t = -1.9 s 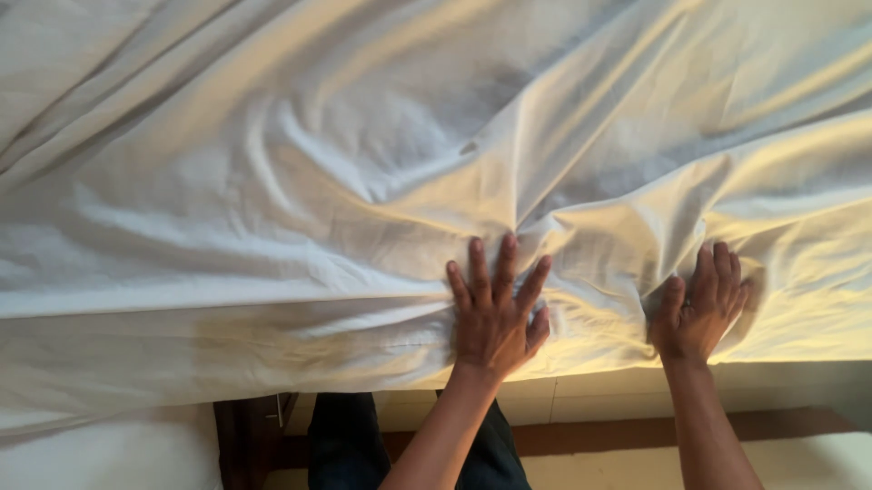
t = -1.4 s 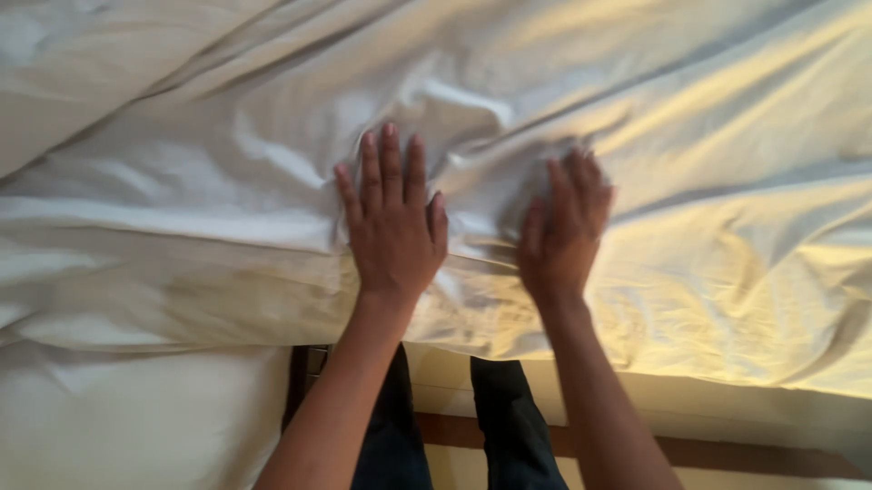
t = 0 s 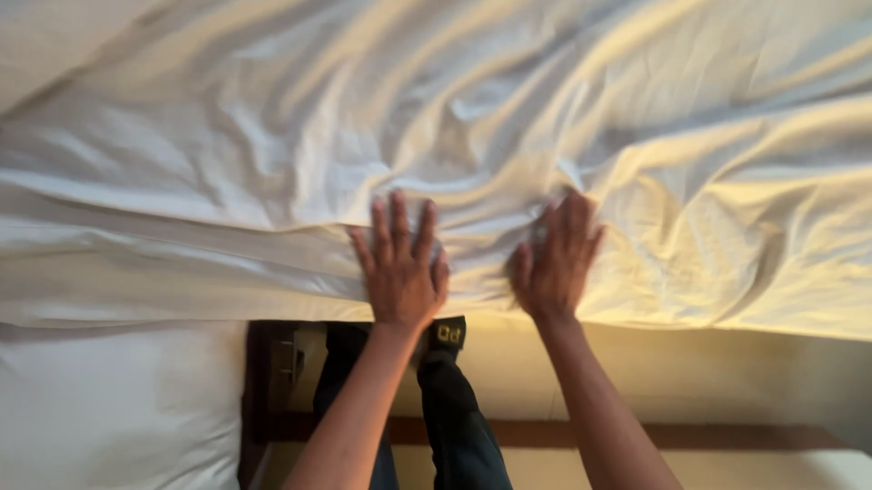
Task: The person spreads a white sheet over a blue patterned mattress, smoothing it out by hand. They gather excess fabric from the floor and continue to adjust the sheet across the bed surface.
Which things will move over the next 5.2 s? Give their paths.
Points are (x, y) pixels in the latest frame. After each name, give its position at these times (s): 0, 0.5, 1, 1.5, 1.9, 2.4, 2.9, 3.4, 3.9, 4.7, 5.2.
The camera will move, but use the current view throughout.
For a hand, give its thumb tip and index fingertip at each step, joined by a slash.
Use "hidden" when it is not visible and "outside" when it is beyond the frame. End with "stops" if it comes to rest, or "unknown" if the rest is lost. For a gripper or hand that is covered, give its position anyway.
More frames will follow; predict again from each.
white bed sheet: (504, 116) (520, 122) (512, 111) (515, 98) (518, 102) (495, 87) (559, 104) (643, 90) (825, 129) (451, 70) (502, 27)
left hand: (443, 245)/(426, 200) (444, 253)/(416, 206) (515, 160)/(498, 100) (502, 186)/(498, 152) (512, 205)/(513, 147) (493, 181)/(484, 136) (623, 270)/(639, 223) (650, 278)/(670, 227) outside (565, 287)/(576, 241) (349, 239)/(302, 162)
right hand: (525, 241)/(553, 199) (529, 277)/(570, 236) (533, 156)/(564, 108) (535, 184)/(562, 141) (539, 197)/(573, 148) (518, 174)/(552, 130) (683, 255)/(709, 219) (724, 280)/(775, 242) unknown

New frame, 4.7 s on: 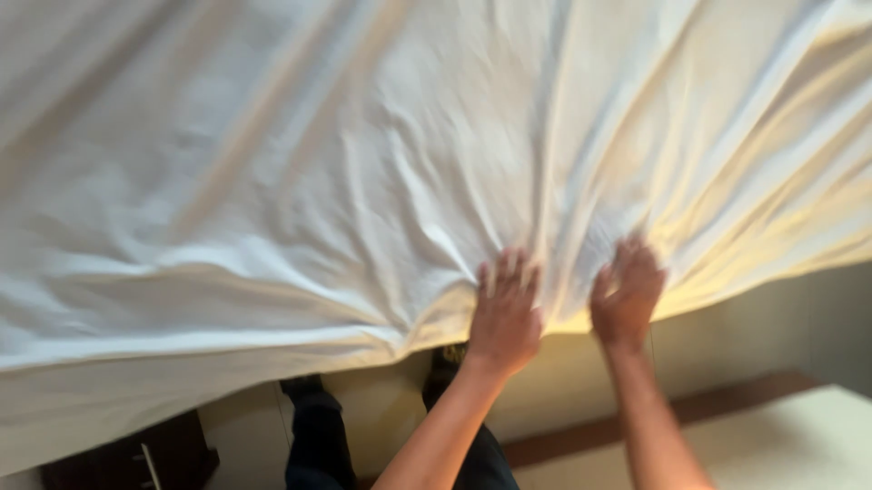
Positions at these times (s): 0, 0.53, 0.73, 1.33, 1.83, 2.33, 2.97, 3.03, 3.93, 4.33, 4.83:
white bed sheet: (368, 136) (391, 68) stops
left hand: (538, 312)/(534, 264) (290, 343)/(217, 286) (240, 261)/(133, 201) (37, 401)/outside (86, 477)/outside outside (615, 461)/(540, 346) (626, 464)/(551, 349) outside/(817, 319) outside outside
right hand: (605, 267)/(621, 241) (410, 292)/(416, 242) (365, 217)/(364, 166) (172, 345)/(132, 122) outside/(42, 382) unknown

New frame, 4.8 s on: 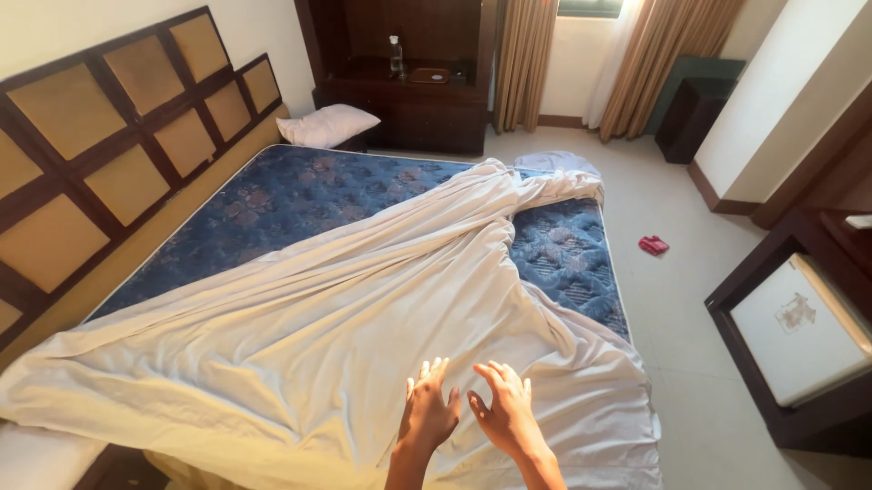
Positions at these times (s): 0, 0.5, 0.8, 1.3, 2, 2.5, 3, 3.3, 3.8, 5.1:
left hand: (454, 389)/(442, 359) (484, 401)/(470, 372) (518, 399)/(502, 371) (643, 434)/(620, 405) (638, 429)/(616, 401) (673, 397)/(647, 375) (711, 393)/(682, 372) (699, 390)/(671, 368) (691, 390)/(663, 368) (733, 336)/(705, 318)
right hand: (470, 394)/(477, 365) (512, 410)/(518, 378) (543, 403)/(546, 374) (671, 432)/(667, 404) (687, 424)/(681, 398) (730, 396)/(718, 376) (780, 376)/(770, 358) (771, 370)/(761, 351) (760, 368)/(750, 350) (776, 312)/(771, 287)

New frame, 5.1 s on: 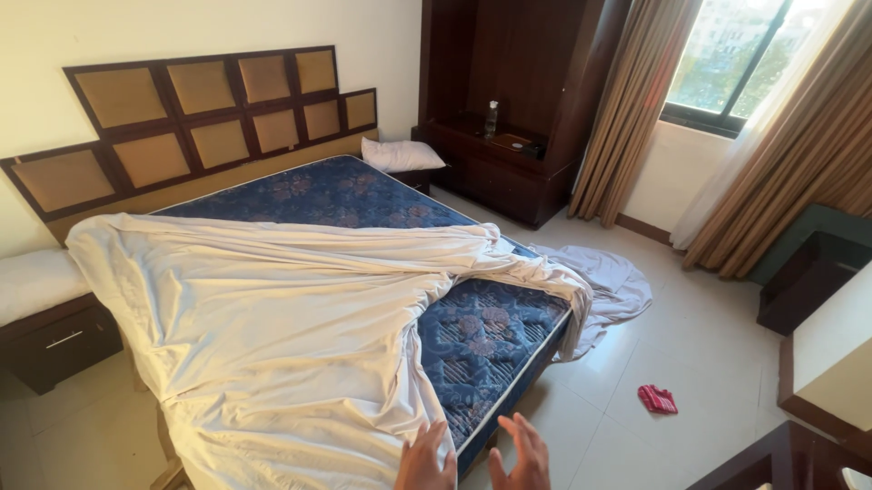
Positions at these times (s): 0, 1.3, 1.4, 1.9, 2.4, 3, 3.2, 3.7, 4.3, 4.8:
left hand: (450, 455)/(441, 421) (539, 378)/(521, 356) (540, 370)/(523, 349) (546, 349)/(531, 331) (566, 323)/(548, 308) (588, 307)/(569, 295) (588, 299)/(568, 288) (581, 284)/(562, 272) (604, 254)/(586, 245) (598, 234)/(583, 226)
right hand: (496, 453)/(504, 419) (581, 368)/(584, 343) (581, 361)/(584, 337) (583, 341)/(586, 319) (593, 307)/(591, 288) (613, 291)/(609, 274) (611, 286)/(607, 269) (604, 269)/(599, 254) (623, 234)/(618, 220) (621, 211)/(617, 200)

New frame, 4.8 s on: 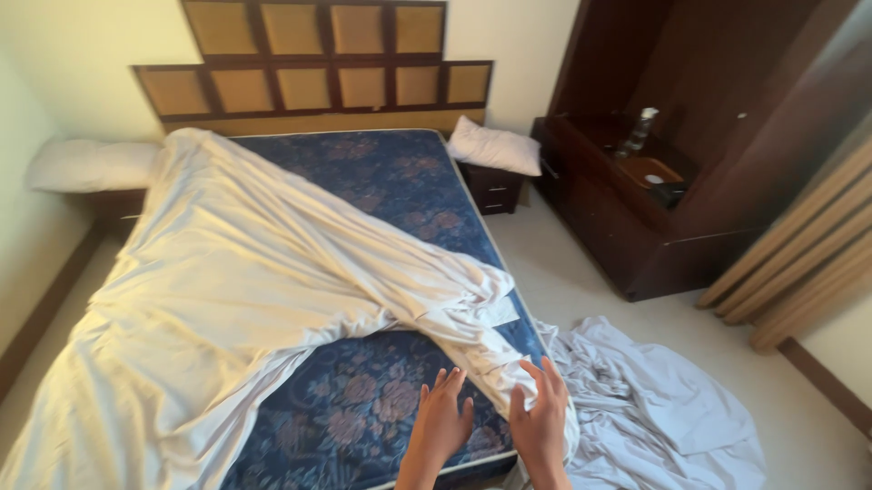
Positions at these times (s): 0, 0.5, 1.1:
left hand: (467, 402)/(460, 372) (469, 354)/(463, 326) (512, 335)/(496, 312)
right hand: (519, 390)/(525, 366) (544, 350)/(552, 329) (575, 313)/(577, 293)

